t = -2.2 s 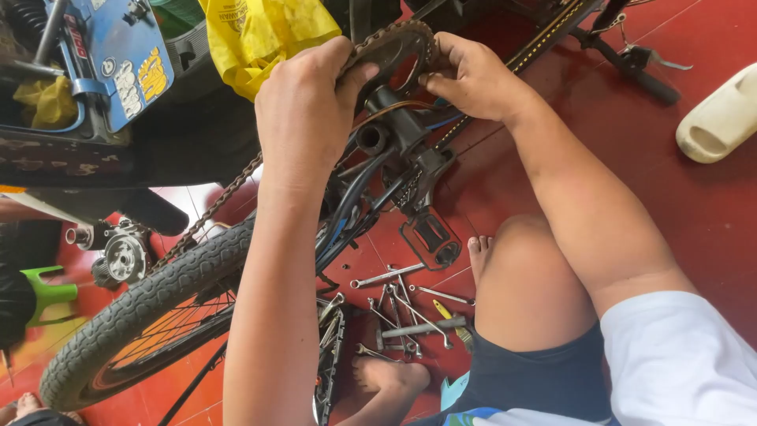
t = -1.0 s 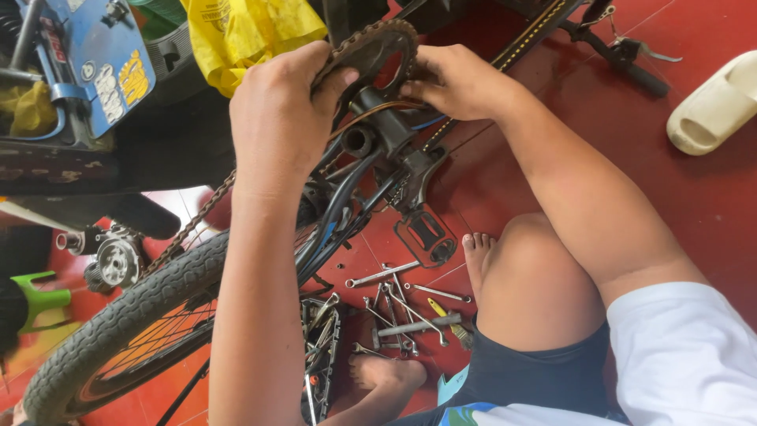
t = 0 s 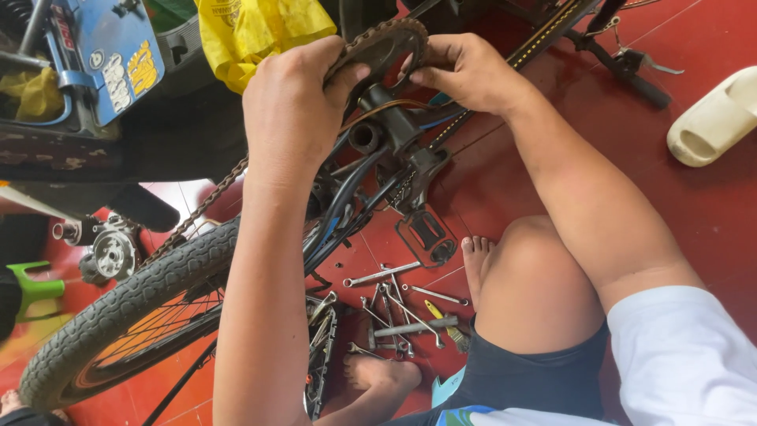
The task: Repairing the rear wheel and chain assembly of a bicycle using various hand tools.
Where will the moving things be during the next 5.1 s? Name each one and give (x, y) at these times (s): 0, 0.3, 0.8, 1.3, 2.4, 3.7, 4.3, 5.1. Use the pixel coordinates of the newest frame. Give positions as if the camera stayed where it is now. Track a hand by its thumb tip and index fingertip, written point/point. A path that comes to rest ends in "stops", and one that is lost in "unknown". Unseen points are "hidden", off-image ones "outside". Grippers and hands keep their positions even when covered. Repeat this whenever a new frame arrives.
black bicycle: (341, 211) (344, 207) (340, 209) (341, 211) (334, 214) (356, 173) (309, 202) (309, 202)
left hand: (358, 76)/(341, 66) (358, 74)/(337, 70) (352, 76)/(331, 69) (357, 77)/(335, 72) (358, 85)/(339, 80) (286, 324)/(280, 309) (221, 333)/(203, 306) (233, 324)/(211, 302)
right hand: (416, 83)/(402, 63) (420, 77)/(405, 65) (406, 95)/(391, 84) (412, 97)/(396, 87) (405, 104)/(394, 94) (459, 77)/(440, 63) (319, 290)/(313, 283) (379, 277)/(370, 257)

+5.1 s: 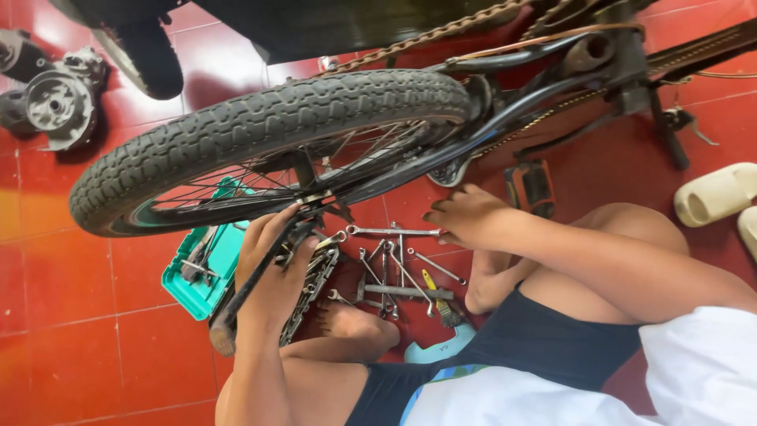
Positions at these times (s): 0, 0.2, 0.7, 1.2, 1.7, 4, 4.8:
black bicycle: (487, 133) (487, 133) (487, 133) (487, 133) (487, 133) (473, 117) (483, 121)
left hand: (316, 239)/(295, 205) (321, 244)/(294, 204) (337, 268)/(320, 236) (402, 257)/(390, 230) (442, 191)/(405, 148) (408, 274)/(397, 252) (387, 257)/(372, 254)
right hand: (444, 244)/(435, 222) (439, 248)/(424, 221) (451, 215)/(447, 170) (442, 214)/(438, 167) (503, 170)/(497, 170) (461, 98)/(470, 78) unknown

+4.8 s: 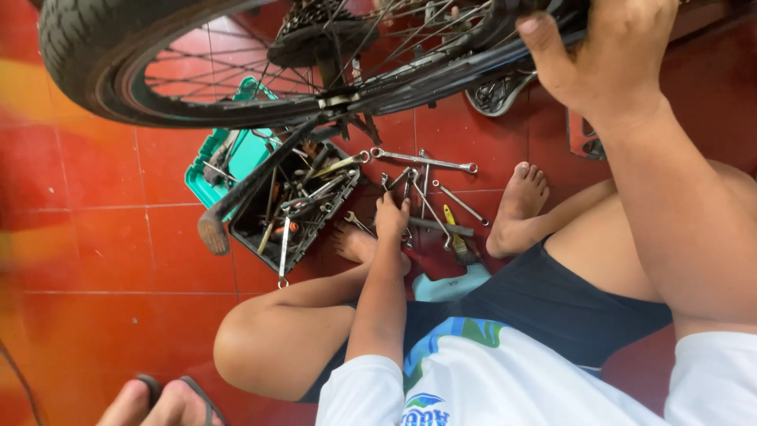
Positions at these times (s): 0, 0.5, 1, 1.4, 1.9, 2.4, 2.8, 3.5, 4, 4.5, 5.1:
silver offset ring wrench: (460, 202) (460, 202) (460, 202) (460, 202) (460, 202) (460, 202) (460, 202) (460, 202) (460, 202) (454, 180) (454, 181)
silver ring wrench: (397, 180) (392, 186) (388, 194) (381, 189) (396, 177) (444, 170) (468, 170) (452, 189) (414, 198) stops
left hand: (405, 200)/(390, 194) (405, 204)/(389, 193) (395, 202)/(387, 201) (389, 192)/(385, 186) (406, 172)/(407, 174) (433, 157)/(437, 158) (417, 150)/(457, 150) (412, 172)/(407, 165) (368, 190)/(363, 189) (378, 198)/(371, 201) (382, 199)/(368, 202)

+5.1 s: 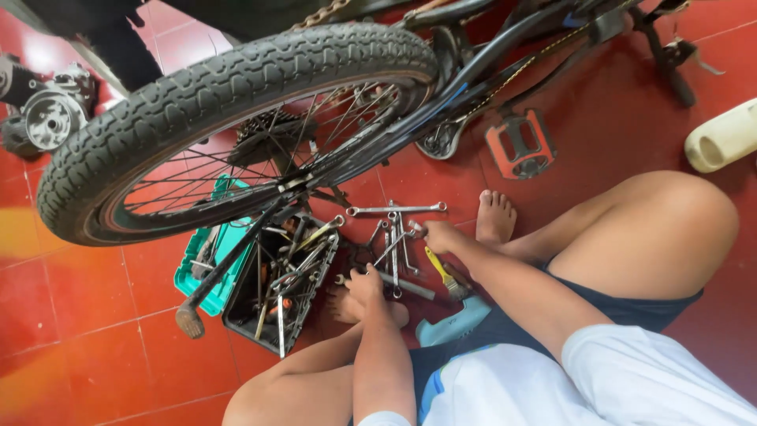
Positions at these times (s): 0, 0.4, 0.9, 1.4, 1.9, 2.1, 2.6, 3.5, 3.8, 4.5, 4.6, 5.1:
black bicycle: (455, 92) (455, 92) (455, 92) (449, 107) (434, 124) (418, 138) (442, 96) (501, 124) (488, 141) (445, 116) (443, 111) (398, 142)
silver offset ring wrench: (428, 232) (428, 208) (457, 172) (454, 177) (463, 187) (458, 193) (452, 182) (489, 226) (468, 215) (457, 208) (453, 206) (465, 193)
left hand: (369, 264)/(357, 269) (380, 218)/(367, 210) (399, 175)/(383, 150) (392, 157)/(381, 137) (402, 160)/(384, 141) (404, 160)/(386, 140) (399, 150)/(380, 139) (408, 160)/(396, 149) (410, 165)/(404, 158) (397, 171)/(398, 169) (398, 168)/(400, 166) (394, 170)/(392, 153)
right hand: (427, 238)/(424, 237) (462, 216)/(443, 207) (487, 192)/(475, 179) (479, 186)/(472, 172) (483, 190)/(483, 182) (480, 193)/(485, 188) (481, 192)/(484, 186) (502, 238)/(506, 240) (487, 230)/(477, 215) (498, 216)/(498, 213) (496, 214)/(498, 211) (504, 203)/(498, 196)

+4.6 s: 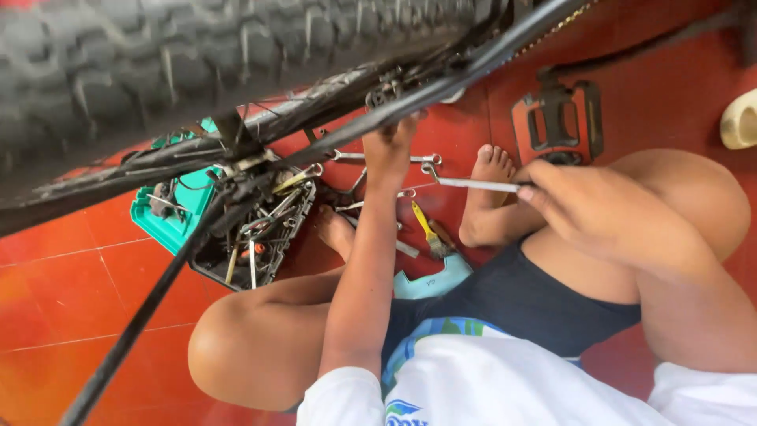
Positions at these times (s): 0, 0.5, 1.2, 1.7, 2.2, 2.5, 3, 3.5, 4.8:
black bicycle: (491, 53) (427, 110) (535, 62) stops
silver offset ring wrench: (479, 185) (497, 166) (502, 167) (489, 176) (475, 181) (483, 179) (498, 189) (507, 187) (496, 181)
long silver double ring wrench: (412, 159) (412, 159) (412, 159) (412, 159) (390, 141) (399, 138) stops
left hand: (410, 116)/(412, 112) (406, 121)/(406, 97) (407, 136)/(391, 102) (399, 177)/(389, 165) (391, 212)/(390, 208) (397, 210)/(391, 192) (386, 210)/(388, 195) (369, 208)/(361, 199) (263, 229)/(255, 231)
right hand: (531, 201)/(533, 196) (544, 189)/(537, 178) (542, 186)/(533, 165) (534, 193)/(517, 175) (520, 191)/(511, 173) (529, 191)/(513, 171) (524, 205)/(518, 177) (530, 204)/(522, 173) (517, 190)/(510, 164)

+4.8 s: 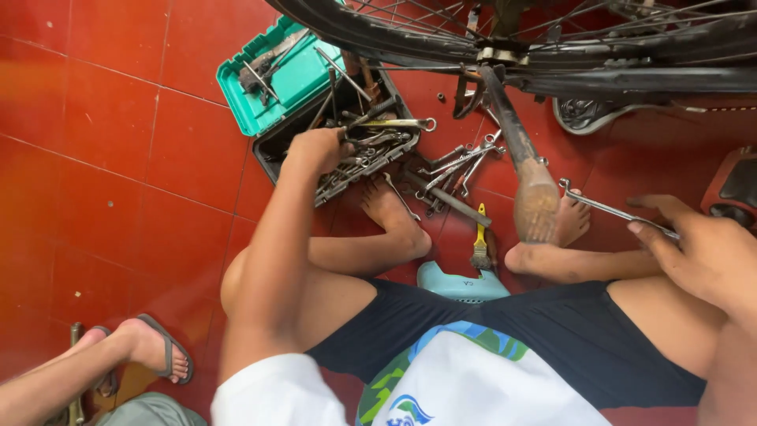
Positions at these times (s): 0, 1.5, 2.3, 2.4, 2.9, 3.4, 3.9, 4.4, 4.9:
silver offset ring wrench: (621, 213) (605, 181) (543, 194) (540, 199) (517, 211) (618, 183) (634, 218) outside outside
left hand: (349, 150)/(336, 149) (468, 169)/(458, 153) (442, 198)/(435, 195) (439, 205)/(436, 203) (428, 202)/(431, 196) (476, 201)/(472, 195) (612, 186)/(602, 180) (650, 202)/(639, 175) outside/(756, 252)
right hand: (642, 229)/(642, 205) (662, 213)/(655, 211) (582, 214)/(569, 194) (582, 217)/(569, 197) (562, 203)/(601, 201) (668, 212)/(666, 211) (672, 240)/(659, 229) outside outside

